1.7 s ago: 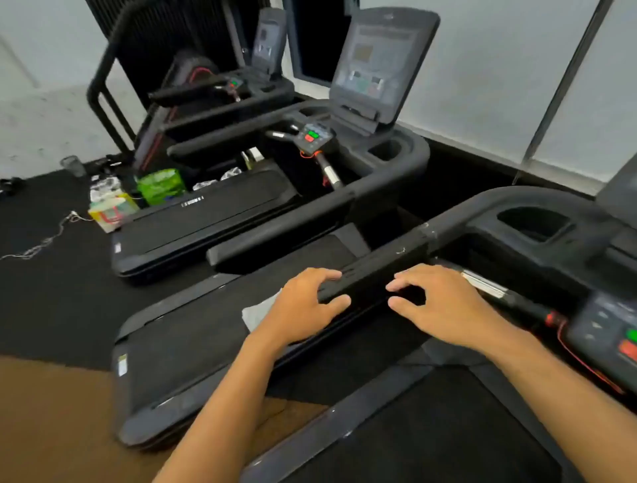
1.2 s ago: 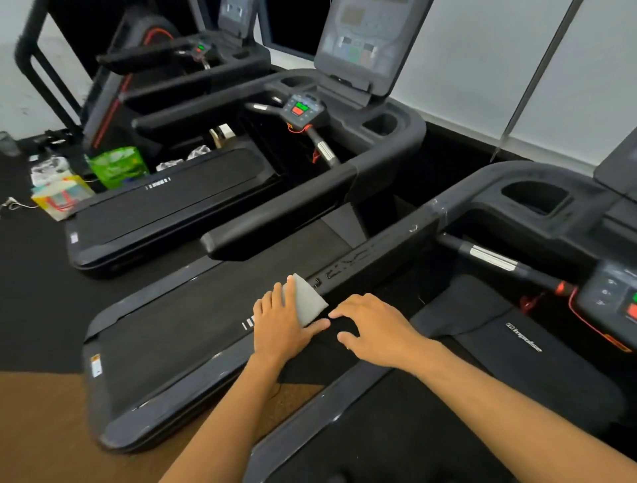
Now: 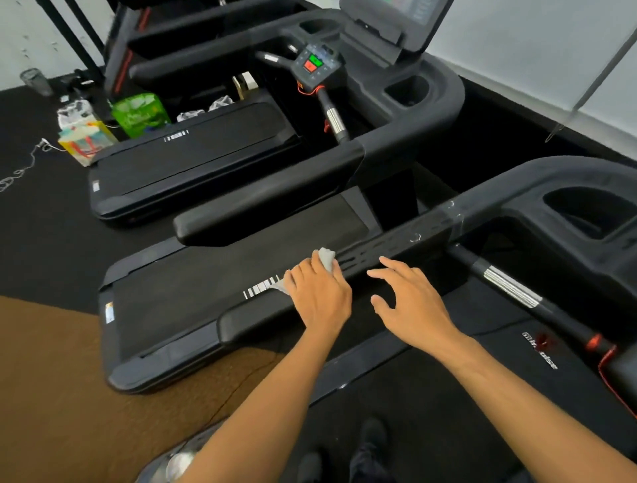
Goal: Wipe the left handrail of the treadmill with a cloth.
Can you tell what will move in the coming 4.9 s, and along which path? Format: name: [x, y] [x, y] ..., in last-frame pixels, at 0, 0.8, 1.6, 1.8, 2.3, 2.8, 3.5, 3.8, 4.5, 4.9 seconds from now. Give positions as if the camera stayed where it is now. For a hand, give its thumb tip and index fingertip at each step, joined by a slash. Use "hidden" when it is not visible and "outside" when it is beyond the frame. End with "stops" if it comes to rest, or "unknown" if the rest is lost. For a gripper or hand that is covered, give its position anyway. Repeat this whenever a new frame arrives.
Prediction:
gray cleaning cloth: [311, 267] [259, 293] [326, 258] [359, 240] [429, 191] [322, 258] [403, 220] [471, 188] [454, 210] [412, 231]
left hand: [332, 263]/[318, 260] [279, 282]/[274, 288] [355, 253]/[342, 255] [386, 236]/[372, 241] [435, 184]/[435, 205] [327, 264]/[316, 261] [406, 226]/[390, 232] [471, 199]/[450, 201] [445, 235]/[435, 204] [410, 255]/[396, 223]
right hand: [375, 295]/[371, 269] [363, 273]/[361, 255] [413, 265]/[416, 249] [432, 257]/[434, 242] [476, 236]/[475, 221] [465, 241]/[462, 227] [485, 238]/[490, 225] [498, 225]/[504, 208] [522, 227]/[535, 202] [536, 219]/[570, 199]

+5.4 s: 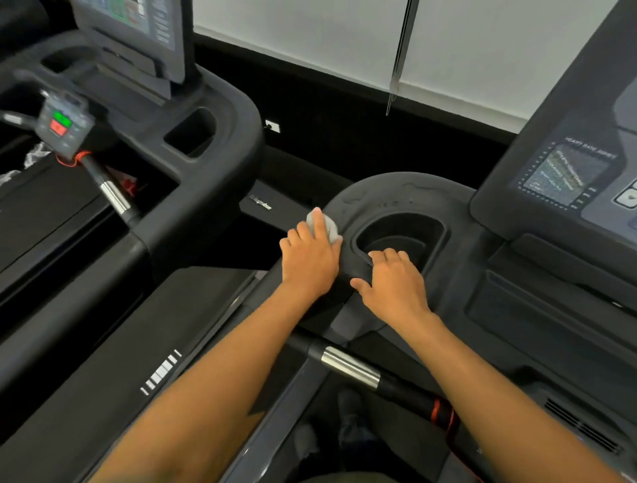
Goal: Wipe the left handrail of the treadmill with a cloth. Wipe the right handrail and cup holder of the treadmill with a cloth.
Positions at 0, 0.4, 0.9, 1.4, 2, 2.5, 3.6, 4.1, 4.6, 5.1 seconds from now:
gray cleaning cloth: [320, 228] [309, 230] [208, 364] [300, 254] [128, 440] [116, 453] [153, 412] [307, 313] [287, 348] [306, 367]
left hand: [335, 241]/[309, 223] [317, 240]/[300, 237] [218, 389]/[195, 348] [310, 270]/[286, 247] [136, 458]/[132, 430] [125, 460]/[119, 457] [168, 426]/[148, 403] [311, 335]/[314, 302] [293, 371]/[287, 356] [280, 343]/[294, 346]
right hand: [352, 276]/[374, 250] [354, 276]/[376, 250] [353, 277]/[376, 255] [353, 282]/[378, 256] [248, 366]/[231, 315] [217, 395]/[183, 358] [274, 373]/[267, 324] [336, 375]/[346, 339] [333, 373]/[338, 333] [346, 379]/[349, 347]

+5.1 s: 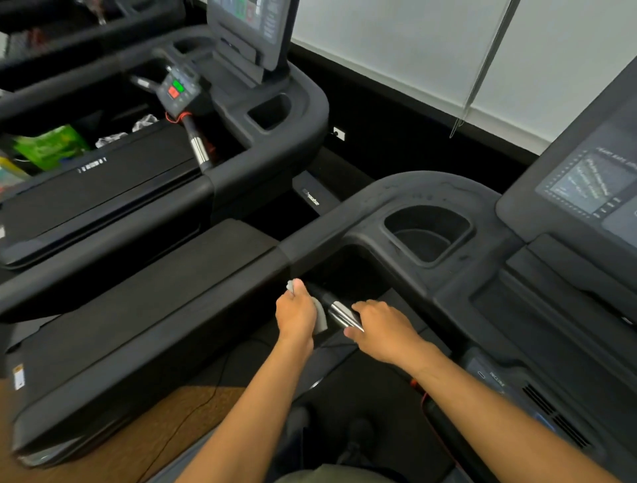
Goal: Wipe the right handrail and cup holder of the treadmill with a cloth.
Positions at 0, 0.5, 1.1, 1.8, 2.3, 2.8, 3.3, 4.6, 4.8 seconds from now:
gray cleaning cloth: [314, 311] [276, 241] [313, 236] [408, 181] [347, 211] [412, 180] [477, 176] [486, 200] [481, 233]
left hand: [297, 283]/[308, 292] [290, 249]/[271, 230] [332, 247]/[311, 218] [428, 182]/[410, 161] [367, 222]/[339, 196] [429, 190]/[406, 173] [505, 212]/[513, 200] [494, 232]/[491, 223] [485, 256]/[482, 239]
right hand: [345, 326]/[354, 305] [336, 296]/[346, 281] [351, 244]/[357, 243] [416, 237]/[425, 233] [484, 257]/[516, 255] [478, 269]/[502, 273] [476, 274]/[495, 276] [475, 274]/[497, 276] [490, 286]/[495, 280]

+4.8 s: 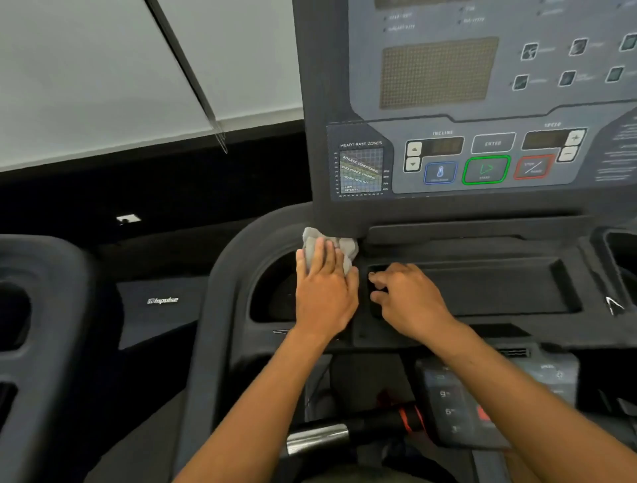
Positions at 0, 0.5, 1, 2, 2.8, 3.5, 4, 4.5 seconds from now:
gray cleaning cloth: [328, 252] [351, 317] [351, 314] [345, 304] [332, 320] [305, 329] [300, 320] [322, 334]
left hand: [349, 270]/[333, 253] [389, 347]/[364, 307] [378, 333]/[355, 300] [374, 323]/[351, 289] [356, 351]/[344, 315] [316, 359]/[311, 326] [316, 331]/[314, 320] [316, 322]/[319, 349]
right hand: [375, 291]/[372, 279] [390, 292]/[374, 274] [407, 307]/[392, 281] [400, 305]/[392, 282] [367, 334]/[361, 281] [352, 346]/[346, 283] [352, 347]/[347, 284] [311, 369]/[306, 284]

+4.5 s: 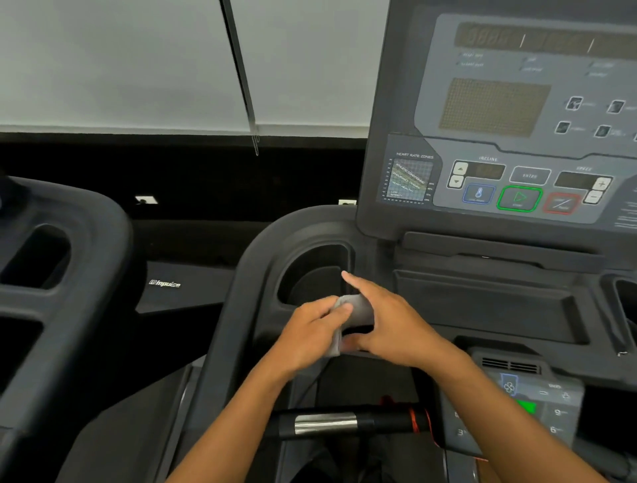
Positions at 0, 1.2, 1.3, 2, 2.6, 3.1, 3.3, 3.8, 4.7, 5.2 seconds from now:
gray cleaning cloth: [351, 317] [319, 285] [311, 292] [317, 299] [307, 287] [308, 273] [306, 274] [317, 300] [300, 295] [312, 273]
left hand: [347, 305]/[347, 330] [264, 281]/[232, 258] [264, 281]/[232, 258] stops
right hand: [338, 346]/[342, 270] [313, 293]/[321, 293] [312, 296]/[326, 310] [300, 302]/[315, 317] [310, 266]/[301, 269] [298, 281]/[308, 291] [293, 293]/[297, 292] [329, 294]/[334, 301] [302, 295]/[310, 309] [327, 253]/[328, 250]

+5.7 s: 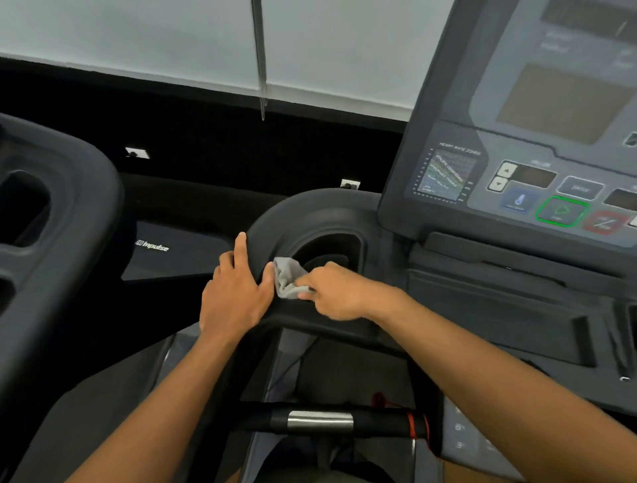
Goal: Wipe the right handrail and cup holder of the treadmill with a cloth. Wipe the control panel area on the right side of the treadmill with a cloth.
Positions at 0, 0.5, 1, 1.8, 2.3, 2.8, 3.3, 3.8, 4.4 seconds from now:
gray cleaning cloth: [290, 277] [343, 326] [360, 279] [513, 341] [515, 336] outside outside [635, 332] outside
left hand: [273, 263]/[240, 232] [299, 285]/[268, 235] [363, 269]/[361, 280] [522, 363]/[533, 350] [536, 347]/[493, 325] outside outside/[633, 360] outside/[631, 321] outside/[633, 329]
right hand: [306, 297]/[311, 307] [381, 340]/[363, 341] [423, 308]/[425, 276] outside outside outside outside outside outside

